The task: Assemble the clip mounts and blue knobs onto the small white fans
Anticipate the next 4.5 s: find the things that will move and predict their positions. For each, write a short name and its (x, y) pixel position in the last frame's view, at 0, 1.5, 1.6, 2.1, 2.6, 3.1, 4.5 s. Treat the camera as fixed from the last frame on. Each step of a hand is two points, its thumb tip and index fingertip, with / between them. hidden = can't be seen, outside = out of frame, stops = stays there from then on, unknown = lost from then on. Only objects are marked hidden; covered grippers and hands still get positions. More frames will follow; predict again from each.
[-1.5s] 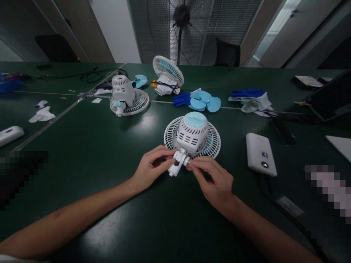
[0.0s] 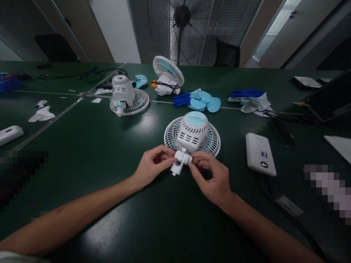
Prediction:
right hand: (192, 166)/(191, 158) (192, 167)/(189, 160) (191, 166)/(188, 158) (192, 166)/(190, 159) (194, 166)/(192, 159) (193, 161)/(192, 165) (198, 163)/(197, 156)

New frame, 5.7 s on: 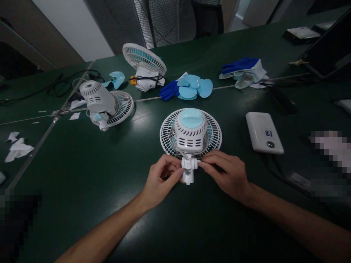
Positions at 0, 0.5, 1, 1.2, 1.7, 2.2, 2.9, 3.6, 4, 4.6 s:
left hand: (184, 171)/(181, 167) (185, 175)/(181, 159) (199, 174)/(200, 161) (199, 174)/(199, 161) (195, 172)/(196, 161) stops
right hand: (200, 165)/(199, 166) (202, 167)/(198, 162) (207, 167)/(207, 170) (209, 171)/(205, 162) (202, 163)/(204, 169) (203, 170)/(199, 164) (203, 169)/(199, 163) (204, 170)/(198, 162) (201, 164)/(203, 169) (202, 165)/(202, 168)

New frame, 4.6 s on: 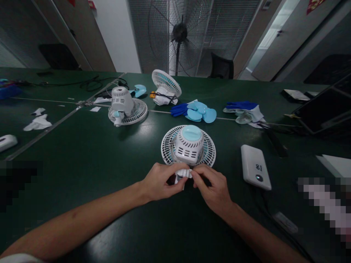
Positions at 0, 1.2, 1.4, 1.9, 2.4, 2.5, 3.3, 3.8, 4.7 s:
small white fan with blue cap: (189, 145) (189, 146) (189, 145) (189, 146) (187, 152) (166, 162) (73, 122) (70, 124) (70, 124)
white plastic clip mount: (117, 122) (117, 122) (117, 122) (117, 122) (117, 122) (117, 122) (117, 122) (116, 120) (121, 130)
left hand: (184, 180)/(188, 171) (183, 180)/(188, 171) (182, 179)/(188, 169) (183, 180)/(188, 171) (172, 179)/(175, 169) (139, 187)/(145, 175) (79, 136)/(64, 130) (122, 121)/(119, 112) (118, 117)/(115, 114)
right hand: (194, 175)/(192, 179) (193, 178)/(192, 173) (192, 179)/(191, 172) (192, 178)/(191, 172) (198, 176)/(193, 182) (203, 175)/(196, 180) (200, 173)/(195, 179) stops

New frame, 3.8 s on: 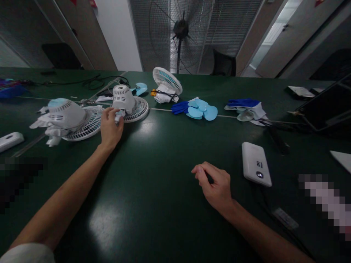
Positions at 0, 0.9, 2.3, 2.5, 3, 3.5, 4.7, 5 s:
small white fan with open motor housing and grey cord: (128, 104) (128, 104) (194, 155) stops
white plastic clip mount: (118, 118) (123, 127) (166, 181) (166, 185) (157, 174) (160, 178) (173, 187) (171, 184)
small light blue knob: (118, 113) (118, 113) (178, 186) (175, 188) (172, 190) (188, 181) (181, 182) (178, 180)
left hand: (124, 118)/(121, 109) (120, 114)/(117, 112) (174, 182)/(171, 163) (173, 185)/(168, 174) (161, 178)/(159, 168) (169, 185)/(166, 170) (169, 192)/(178, 176) (168, 185)/(179, 174)
right hand: (200, 169)/(194, 175) (197, 168)/(193, 174) (179, 189)/(184, 194) (177, 190)/(179, 191) (177, 195)/(172, 188) (193, 181)/(190, 177) (187, 185)/(182, 183) (185, 187)/(179, 178)

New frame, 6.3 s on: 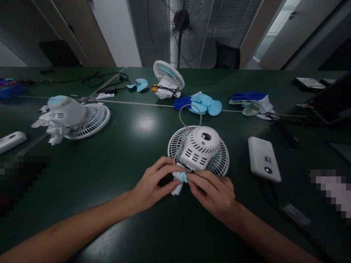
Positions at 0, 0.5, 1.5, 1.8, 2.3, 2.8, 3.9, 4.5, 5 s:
left hand: (177, 184)/(184, 171) (180, 184)/(187, 173) (184, 187)/(192, 174) stops
right hand: (192, 180)/(187, 177) (192, 182)/(189, 176) (192, 183)/(191, 179) (194, 182)/(192, 187) (195, 184)/(188, 179) stops

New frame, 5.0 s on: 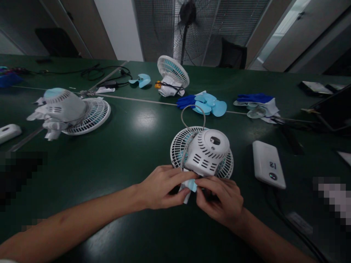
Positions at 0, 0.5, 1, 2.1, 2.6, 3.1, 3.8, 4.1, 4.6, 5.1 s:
small white fan with open motor housing and grey cord: (204, 153) (204, 153) (204, 153) (204, 153) (205, 152) (205, 155) (204, 155) (205, 154) (204, 155) (155, 106)
white plastic clip mount: (186, 191) (186, 191) (186, 191) (185, 192) (184, 189) (184, 192) (187, 194) (186, 193) (185, 190) (148, 123)
small light blue knob: (192, 185) (192, 185) (192, 185) (191, 183) (190, 182) (191, 184) (192, 186) (191, 185) (190, 181) (147, 115)
left hand: (188, 192)/(197, 178) (188, 192)/(197, 178) (188, 192)/(198, 177) (188, 192)/(197, 178) (188, 190)/(195, 177) (187, 190)/(196, 181) (189, 195)/(196, 182) (188, 194)/(197, 181) (192, 193)/(194, 179) (150, 119)/(148, 112)
right hand: (200, 187)/(196, 185) (197, 186)/(198, 192) (199, 188)/(194, 184) (199, 187)/(195, 182) (206, 191)/(196, 185) (196, 188)/(202, 202) (198, 189)/(205, 203) (201, 196)/(193, 188) (202, 196)/(207, 210) (205, 183)/(209, 198)

